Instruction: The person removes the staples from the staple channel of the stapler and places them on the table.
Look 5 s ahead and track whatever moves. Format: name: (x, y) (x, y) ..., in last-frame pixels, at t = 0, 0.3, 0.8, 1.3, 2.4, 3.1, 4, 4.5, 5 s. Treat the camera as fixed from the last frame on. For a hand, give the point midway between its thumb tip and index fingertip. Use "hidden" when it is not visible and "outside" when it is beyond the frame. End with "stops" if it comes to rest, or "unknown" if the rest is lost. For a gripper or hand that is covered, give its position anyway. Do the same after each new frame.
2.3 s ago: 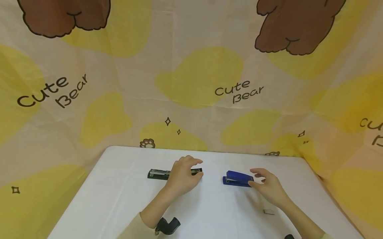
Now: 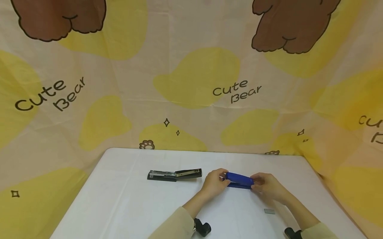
blue stapler: (239, 181) (239, 183) (236, 188) (234, 191) (225, 204) (216, 214) (206, 221) stops
left hand: (228, 178) (227, 180) (225, 185) (222, 190) (211, 204) (201, 214) (190, 223) (185, 221) (184, 223)
right hand: (250, 184) (249, 186) (247, 191) (245, 195) (237, 208) (230, 220) (221, 227) (216, 222) (208, 220)

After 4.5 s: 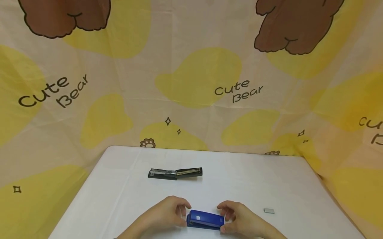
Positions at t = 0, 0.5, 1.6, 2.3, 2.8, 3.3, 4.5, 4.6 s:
right hand: (216, 220) (208, 219) (196, 220) (199, 218) (204, 217) (210, 215) (224, 215) (226, 215)

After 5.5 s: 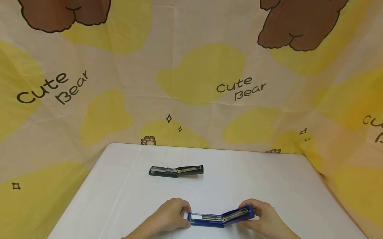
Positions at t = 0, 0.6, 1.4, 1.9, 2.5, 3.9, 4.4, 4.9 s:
blue stapler: (220, 218) (223, 219) (223, 219) (222, 220) hidden (227, 218) stops
right hand: (237, 217) (241, 221) (240, 210) (228, 208) (212, 218) (200, 224) (199, 223) (198, 220)

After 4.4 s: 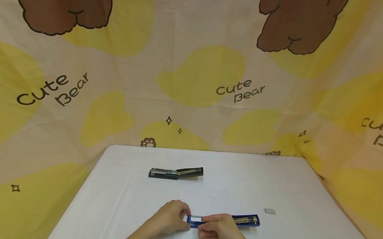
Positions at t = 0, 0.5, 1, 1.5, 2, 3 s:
blue stapler: (229, 221) (229, 221) (230, 221) (227, 221) (214, 223) (223, 223)
silver strip of staples: (196, 218) (196, 219) (196, 218) (200, 217) (211, 210) (250, 205)
right hand: (199, 225) (198, 223) (194, 224) (201, 219) (213, 212) (253, 209)

